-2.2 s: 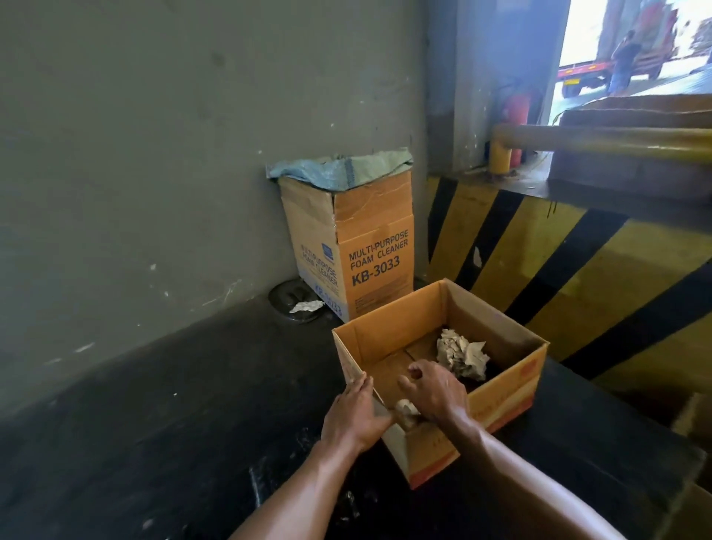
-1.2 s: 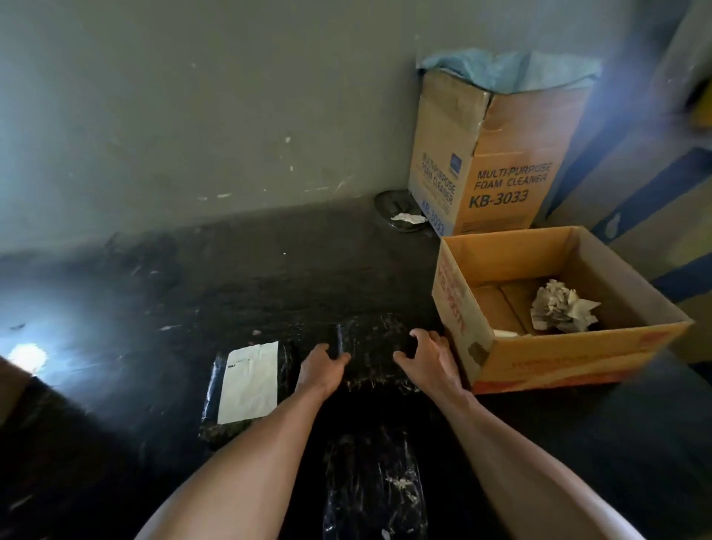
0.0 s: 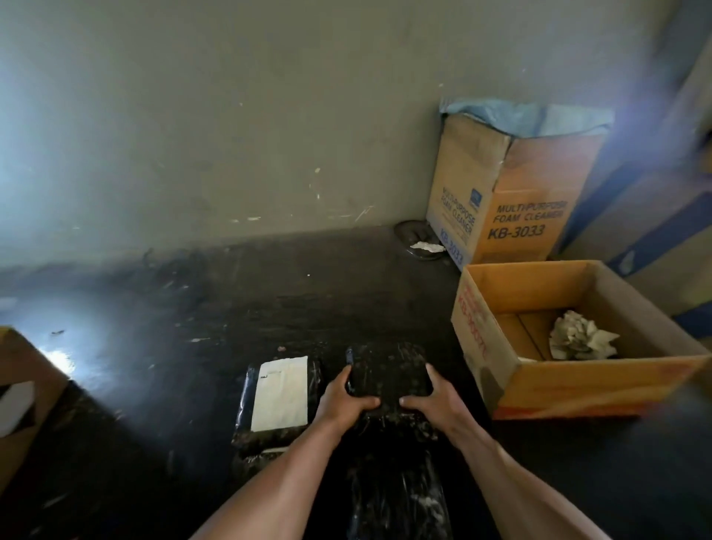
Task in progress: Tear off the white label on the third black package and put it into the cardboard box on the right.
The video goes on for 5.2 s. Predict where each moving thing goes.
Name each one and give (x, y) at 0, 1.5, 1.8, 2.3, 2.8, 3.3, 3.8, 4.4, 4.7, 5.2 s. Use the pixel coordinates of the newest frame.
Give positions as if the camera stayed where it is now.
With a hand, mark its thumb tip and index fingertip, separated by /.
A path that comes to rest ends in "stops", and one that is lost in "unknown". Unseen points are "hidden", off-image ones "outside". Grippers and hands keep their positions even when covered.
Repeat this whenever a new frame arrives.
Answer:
black plastic-wrapped package: (388, 384) (376, 502) stops
left hand: (385, 403)/(361, 371) (275, 387)/(266, 369) (263, 395)/(251, 372) (274, 380)/(259, 355) (280, 386)/(258, 357) (278, 386)/(257, 356) (274, 395)/(260, 357) (277, 397)/(258, 358) (275, 396)/(257, 358) (270, 407)/(254, 362)
right hand: (395, 398)/(430, 364) (315, 372)/(324, 360) (298, 359)/(308, 349) (301, 351)/(302, 356) (298, 352)/(295, 357) (294, 355)/(292, 354) (292, 357)/(297, 347) (282, 357)/(282, 358) stops

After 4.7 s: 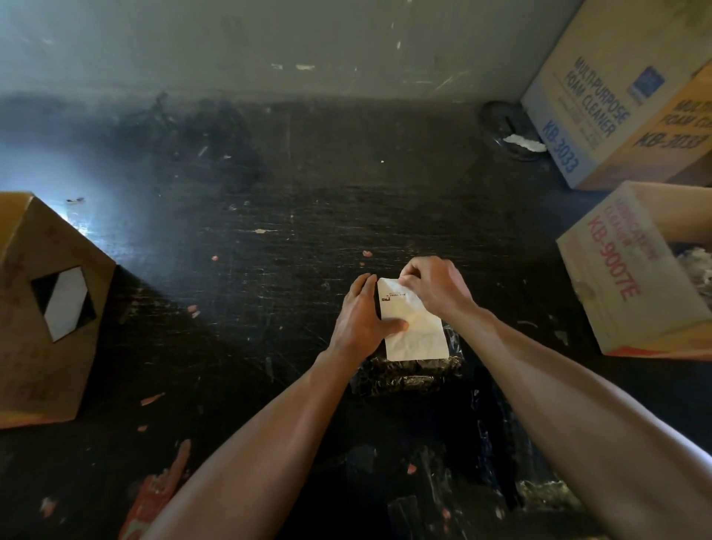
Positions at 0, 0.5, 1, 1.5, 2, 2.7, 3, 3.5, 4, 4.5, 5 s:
white paper label: (414, 322) (414, 323) (414, 328) (417, 334) (420, 334) (416, 341) (417, 343) (424, 352) (443, 379) (456, 398) (535, 331)
left hand: (404, 323)/(369, 273) (405, 337)/(371, 278) (410, 339)/(368, 283) (409, 337)/(368, 282) (375, 318)/(378, 284) (392, 303)/(378, 274) (392, 304)/(378, 275) (395, 305)/(378, 277) stops
right hand: (402, 276)/(401, 278) (408, 283)/(405, 280) (410, 285)/(406, 285) (420, 298)/(416, 295) (435, 300)/(426, 293) (425, 318)/(420, 313) (435, 324)/(427, 323) (458, 341)/(453, 336) (483, 390)/(479, 383) (503, 414)/(497, 407) (603, 333)/(602, 321)

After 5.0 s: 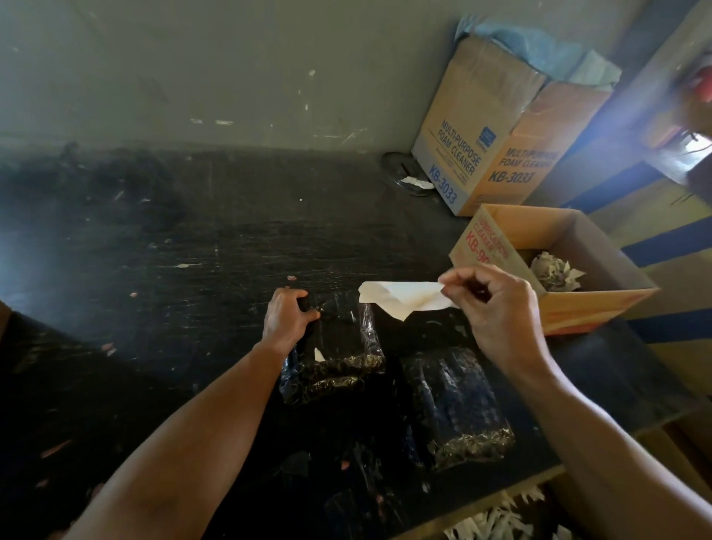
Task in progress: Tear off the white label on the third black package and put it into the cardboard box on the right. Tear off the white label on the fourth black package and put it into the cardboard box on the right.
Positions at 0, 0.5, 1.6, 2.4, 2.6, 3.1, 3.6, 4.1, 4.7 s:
white paper label: (405, 297) (507, 263) (529, 268) (532, 268) (532, 267) (527, 274) stops
left hand: (317, 315)/(302, 293) (329, 292)/(320, 281) (568, 287)/(536, 252) (549, 285)/(526, 257) (551, 285)/(527, 258) (551, 282)/(524, 271) (413, 279)/(396, 264) (286, 342)/(273, 330) (305, 360)/(299, 339)
right hand: (446, 290)/(442, 280) (539, 245)/(537, 244) (551, 272)/(561, 267) (551, 264)/(560, 271) (551, 267)/(562, 268) (564, 265)/(567, 258) (495, 261)/(496, 250) (341, 325)/(340, 312) (314, 355)/(311, 344)

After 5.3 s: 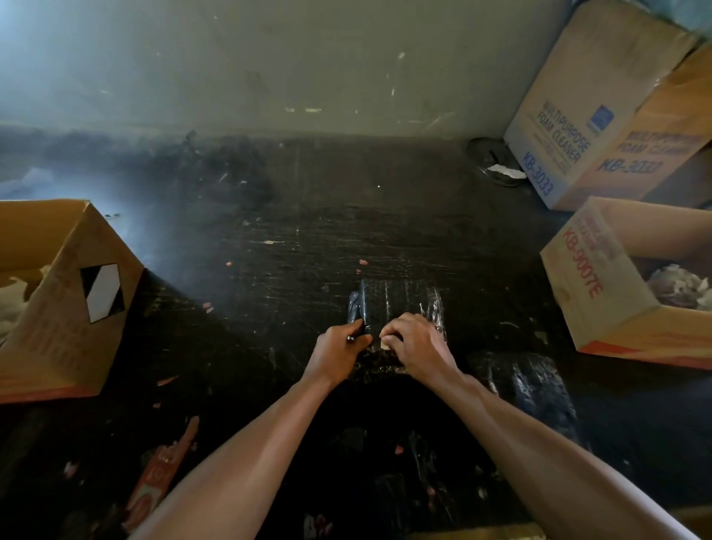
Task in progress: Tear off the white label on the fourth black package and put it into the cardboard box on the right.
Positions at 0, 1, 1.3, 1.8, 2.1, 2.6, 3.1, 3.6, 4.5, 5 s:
small white label scrap: (385, 344) (559, 309) hidden hidden hidden hidden hidden hidden hidden hidden
left hand: (368, 337)/(370, 324) (448, 290)/(444, 276) (587, 282)/(581, 267) (672, 281)/(662, 265) (674, 278)/(666, 261) (667, 277)/(658, 261) (668, 284)/(650, 253) (668, 287)/(642, 250) (466, 258)/(437, 241) (389, 311)/(365, 296)
right hand: (384, 334)/(379, 337) (564, 311)/(564, 311) (672, 296)/(673, 299) outside/(709, 284) (684, 287)/(668, 287) (673, 281)/(661, 283) (664, 282)/(667, 291) (670, 277)/(670, 283) (614, 237)/(618, 242) (422, 305)/(437, 326)

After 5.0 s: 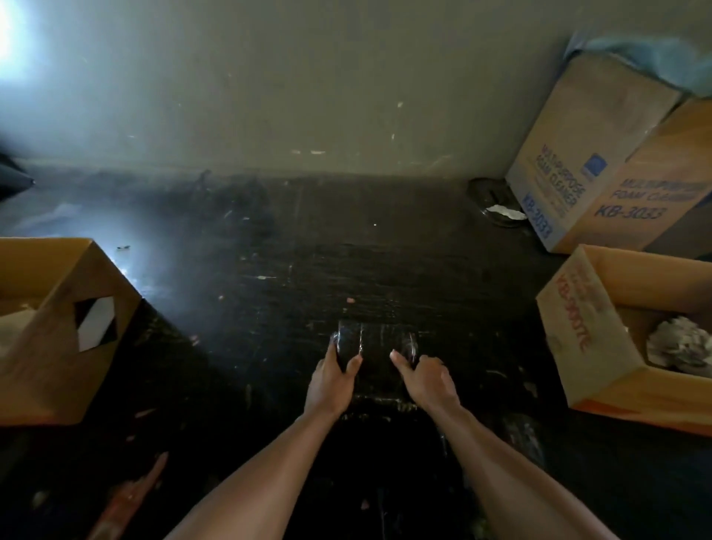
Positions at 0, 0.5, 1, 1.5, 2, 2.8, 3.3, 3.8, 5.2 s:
black plastic-wrapped package: (376, 363) (362, 372) (332, 489) (360, 493) stops
left hand: (361, 355)/(341, 337) (335, 367)/(333, 357) (301, 495)/(293, 467) (333, 504)/(319, 468) (335, 499)/(334, 476) (341, 375)/(334, 357) (358, 372)/(342, 335) (365, 381)/(339, 336) (374, 392)/(338, 338)
right hand: (396, 351)/(414, 372) (369, 366)/(398, 388) (340, 503)/(378, 502) (370, 515)/(410, 503) (378, 507)/(415, 481) (387, 383)/(399, 365) (384, 342)/(395, 324) (381, 337)/(382, 333) (379, 327)/(377, 330)

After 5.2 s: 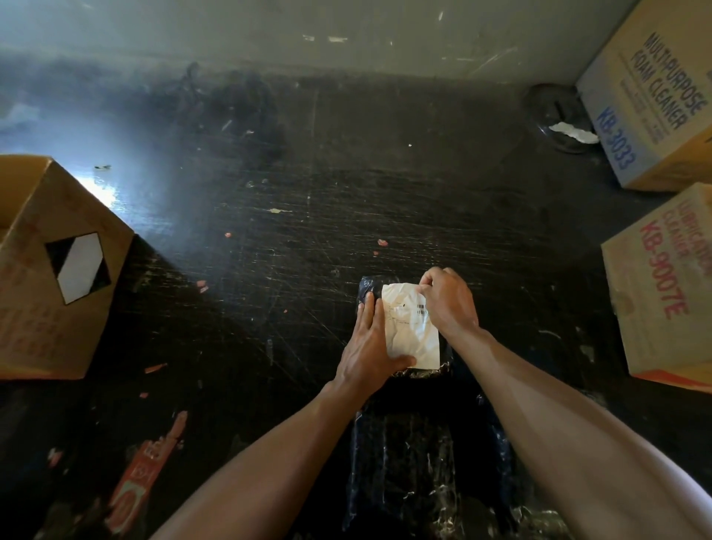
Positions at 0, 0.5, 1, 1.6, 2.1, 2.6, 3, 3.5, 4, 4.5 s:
left hand: (416, 360)/(373, 294) (418, 350)/(372, 291) (418, 350)/(372, 290) (407, 312)/(372, 264) (406, 312)/(372, 267) (404, 311)/(372, 266) (399, 311)/(376, 267) (401, 309)/(376, 267) (385, 286)/(385, 262) (396, 287)/(388, 265)
right hand: (422, 283)/(421, 287) (418, 280)/(417, 280) (414, 285)/(414, 291) (416, 280)/(421, 277) (415, 285)/(416, 285) (410, 285)/(419, 274) (408, 288)/(409, 286) (425, 289)/(422, 290) (430, 298)/(427, 295) (436, 314)/(428, 313)

